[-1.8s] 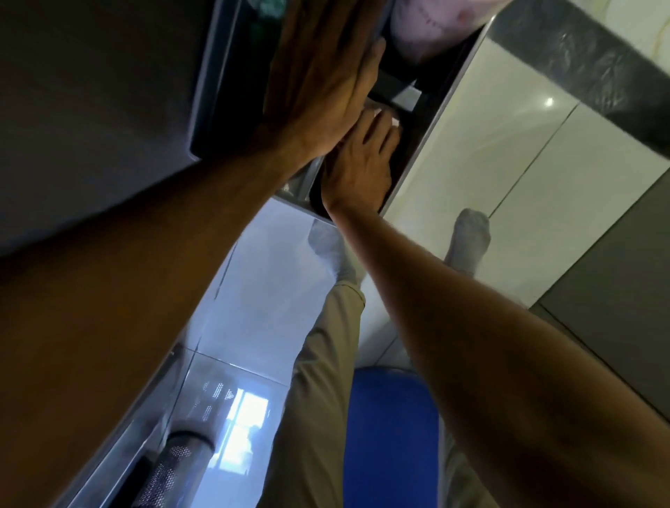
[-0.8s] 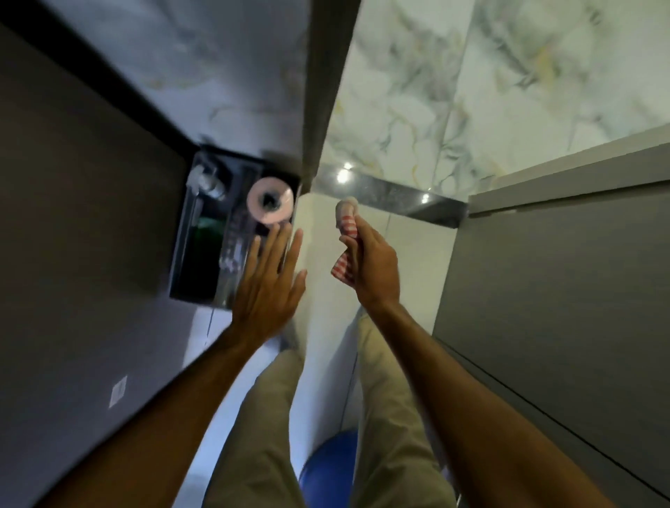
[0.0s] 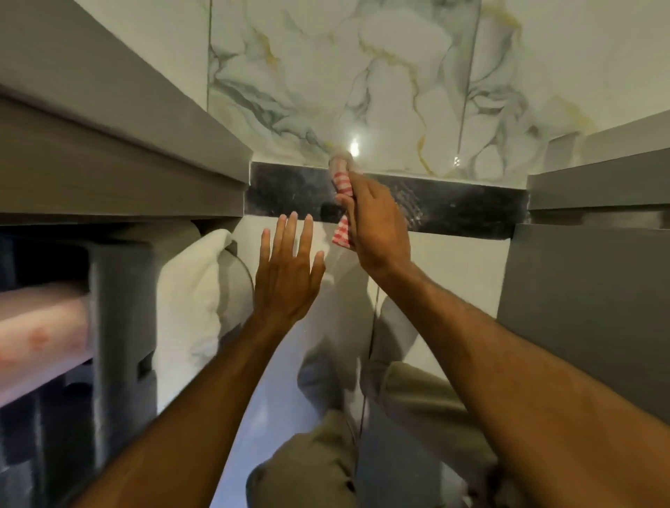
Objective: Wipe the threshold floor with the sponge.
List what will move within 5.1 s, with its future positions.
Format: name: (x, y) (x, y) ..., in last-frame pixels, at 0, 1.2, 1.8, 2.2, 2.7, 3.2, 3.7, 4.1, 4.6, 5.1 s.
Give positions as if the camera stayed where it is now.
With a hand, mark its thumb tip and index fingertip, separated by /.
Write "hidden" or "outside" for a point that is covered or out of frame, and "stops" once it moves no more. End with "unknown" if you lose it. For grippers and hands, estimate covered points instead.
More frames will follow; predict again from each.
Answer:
red and white checked cleaning sponge: (341, 199) (290, 181) (295, 214) (279, 190) (296, 204) (312, 215) (354, 217) (353, 190) (375, 191) (403, 212)
left hand: (322, 254)/(305, 221) (291, 252)/(269, 230) (287, 254)/(267, 230) (285, 253)/(268, 230) (285, 253)/(268, 230) (289, 254)/(273, 229) (311, 252)/(300, 225) (314, 253)/(300, 224) (341, 247)/(329, 217) (365, 240)/(353, 210)
right hand: (348, 185)/(349, 179) (289, 201)/(298, 172) (298, 235)/(300, 205) (285, 222)/(286, 192) (295, 227)/(296, 198) (318, 241)/(320, 212) (346, 239)/(353, 212) (346, 210)/(355, 182) (368, 216)/(382, 190) (388, 229)/(409, 207)

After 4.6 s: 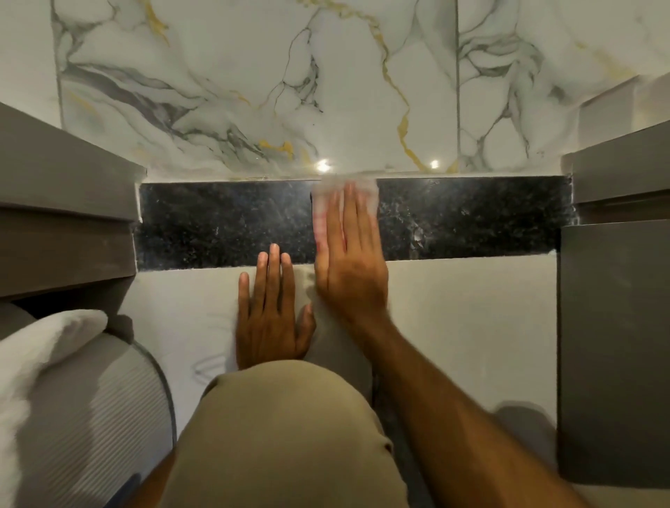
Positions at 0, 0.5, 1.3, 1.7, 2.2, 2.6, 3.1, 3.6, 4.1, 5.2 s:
red and white checked cleaning sponge: (343, 207) (392, 233) (513, 185) (530, 209) (517, 210) (467, 270) (435, 253) (327, 243) (254, 229) (207, 285)
left hand: (304, 300)/(279, 256) (340, 283)/(314, 240) (336, 283)/(318, 237) (337, 283)/(321, 238) (339, 284)/(326, 239) (339, 284)/(326, 239) (321, 291)/(304, 246) (220, 333)/(182, 302) (203, 339)/(167, 312) (211, 332)/(167, 307)
right hand: (339, 247)/(355, 204) (373, 262)/(399, 224) (487, 192)/(530, 171) (501, 212)/(542, 197) (486, 219)/(531, 201) (439, 284)/(482, 259) (404, 280)/(448, 249) (311, 268)/(320, 221) (251, 266)/(250, 216) (229, 320)/(205, 275)

